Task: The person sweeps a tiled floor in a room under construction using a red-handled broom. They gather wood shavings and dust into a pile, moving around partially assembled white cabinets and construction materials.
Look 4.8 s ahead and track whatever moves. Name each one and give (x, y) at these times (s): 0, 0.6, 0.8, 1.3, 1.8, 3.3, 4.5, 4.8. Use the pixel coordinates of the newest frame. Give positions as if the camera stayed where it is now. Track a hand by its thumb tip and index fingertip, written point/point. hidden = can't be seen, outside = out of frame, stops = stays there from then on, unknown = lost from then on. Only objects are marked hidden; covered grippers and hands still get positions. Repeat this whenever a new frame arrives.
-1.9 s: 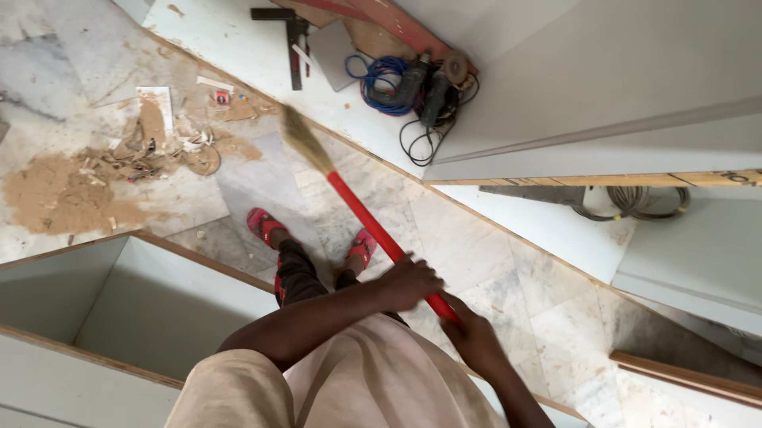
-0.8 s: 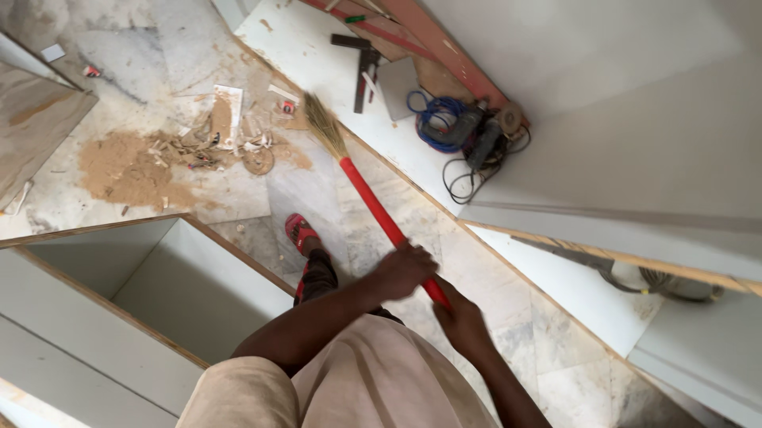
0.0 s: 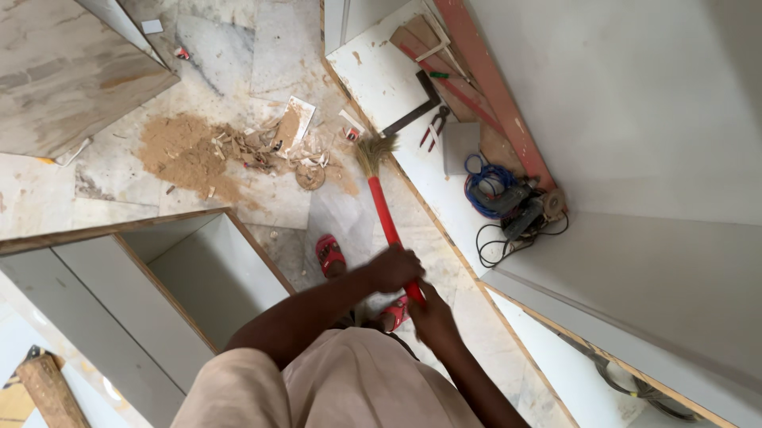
red-handled grass broom: (383, 214) (378, 175) (358, 160) (365, 130) (387, 224) (373, 230) (289, 211) (352, 180)
pile of sawdust and wood shavings: (220, 152) (220, 152) (220, 152) (220, 152) (220, 152) (220, 152) (106, 146) (111, 139)
left hand: (405, 283)/(417, 278) (404, 243)/(408, 241) (391, 229)/(396, 226) (395, 193)/(399, 189) (429, 305)/(446, 301) (408, 308)/(420, 305) (379, 254)/(382, 251) (403, 246)/(406, 244)
right hand: (411, 302)/(416, 283) (400, 259)/(405, 241) (393, 251)/(399, 227) (386, 213)/(392, 188) (450, 334)/(456, 308) (423, 345)/(427, 306) (399, 283)/(384, 253) (411, 276)/(401, 245)

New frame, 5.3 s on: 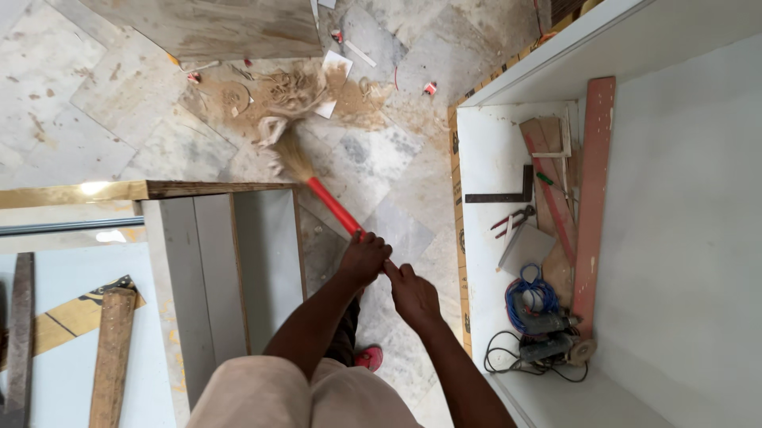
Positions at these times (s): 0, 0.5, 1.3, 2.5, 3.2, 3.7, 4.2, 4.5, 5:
red-handled grass broom: (333, 207) (396, 219) (432, 197) (447, 171) (430, 128) (427, 125) (453, 101) (369, 107) (414, 94)
pile of sawdust and wood shavings: (274, 101) (254, 105) (254, 105) (254, 105) (254, 105) (254, 105) (254, 105) (254, 48) (230, 46)
white rectangular laminate offcut: (331, 83) (328, 78) (328, 78) (328, 78) (328, 78) (328, 78) (328, 78) (328, 14) (306, 21)
small red and white wrapper: (430, 88) (430, 88) (430, 88) (430, 88) (430, 88) (430, 88) (430, 88) (361, 2) (305, 9)
left hand: (385, 268)/(385, 257) (445, 305)/(462, 299) (436, 243)/(447, 239) (447, 222)/(463, 209) (426, 176)/(433, 167) (455, 204)/(468, 199) (456, 178)/(462, 171) (414, 177)/(421, 167) (460, 182)/(468, 179)
right hand: (403, 286)/(390, 264) (467, 341)/(469, 308) (442, 238)/(442, 231) (456, 186)/(455, 185) (413, 185)/(430, 169) (471, 243)/(471, 200) (459, 196)/(460, 171) (438, 202)/(421, 177) (476, 209)/(470, 177)

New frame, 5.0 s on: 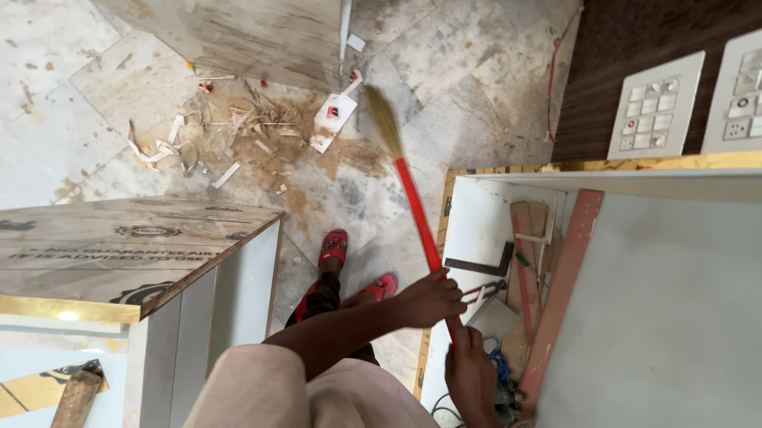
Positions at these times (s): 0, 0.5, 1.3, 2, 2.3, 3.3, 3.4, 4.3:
red-handled grass broom: (418, 214) (319, 186) (409, 255) (287, 217) (373, 212) (412, 136) (427, 80) (372, 132)
pile of sawdust and wood shavings: (252, 133) (240, 141) (230, 154) (183, 168) (235, 140) stops
white rectangular laminate offcut: (332, 122) (308, 119) (291, 133) (202, 121) (234, 97) stops
small red and white wrapper: (333, 112) (271, 101) (187, 103) hidden hidden hidden hidden hidden
left hand: (442, 309)/(450, 309) (353, 251)/(359, 246) (421, 317)/(426, 316) (370, 286)/(376, 275) (421, 294)/(429, 289) (465, 208)/(486, 199) (473, 161)/(494, 151) (443, 182)/(453, 170)
right hand: (452, 346)/(453, 314) (357, 276)/(361, 252) (408, 337)/(421, 312) (381, 313)/(381, 283) (423, 322)/(432, 294) (488, 237)/(489, 201) (490, 186)/(492, 154) (482, 197)/(460, 176)

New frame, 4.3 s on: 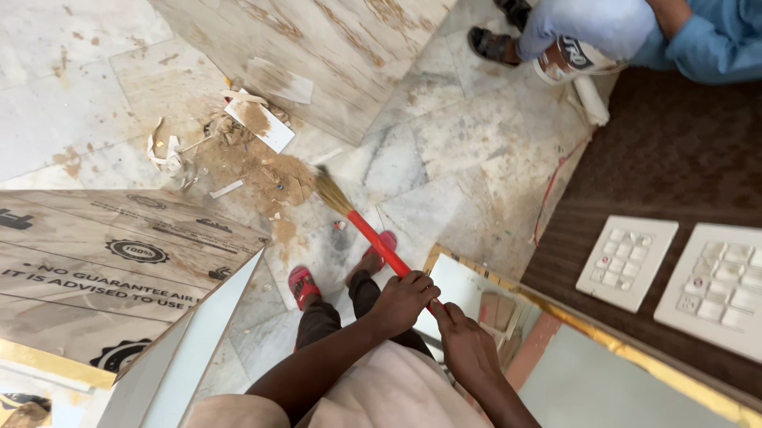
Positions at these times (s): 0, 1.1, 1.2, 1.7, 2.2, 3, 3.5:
red-handled grass broom: (375, 240) (221, 211) (240, 229) (341, 336) (206, 251) (286, 158) (349, 299)
pile of sawdust and wood shavings: (250, 164) (181, 196) (172, 203) (167, 214) (139, 218) (156, 203) (177, 225)
white rectangular laminate offcut: (260, 121) (260, 121) (260, 121) (260, 121) (147, 164) (185, 180) (201, 202)
left hand: (424, 304)/(435, 296) (309, 292)/(312, 271) (324, 313)/(328, 286) (361, 351)/(360, 363) (256, 274)/(261, 271) (400, 163)/(416, 169) (406, 241)/(424, 242)
right hand: (453, 335)/(440, 308) (313, 298)/(326, 275) (336, 329)/(342, 314) (334, 378)/(334, 381) (243, 313)/(244, 305) (414, 178)/(415, 173) (423, 259)/(430, 247)

